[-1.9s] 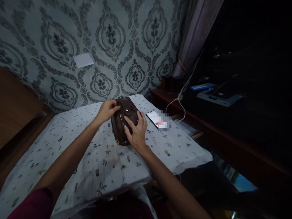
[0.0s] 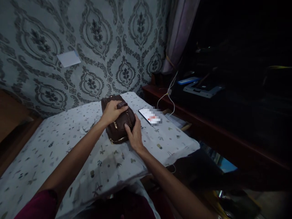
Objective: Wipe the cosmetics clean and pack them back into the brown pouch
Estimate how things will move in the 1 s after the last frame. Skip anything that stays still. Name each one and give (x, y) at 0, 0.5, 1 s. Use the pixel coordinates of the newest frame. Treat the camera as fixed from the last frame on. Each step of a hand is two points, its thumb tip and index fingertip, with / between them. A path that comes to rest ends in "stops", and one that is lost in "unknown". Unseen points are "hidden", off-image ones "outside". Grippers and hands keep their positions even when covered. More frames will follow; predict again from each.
left hand: (128, 107)/(124, 110) (114, 109)/(112, 110) (112, 110)/(107, 115)

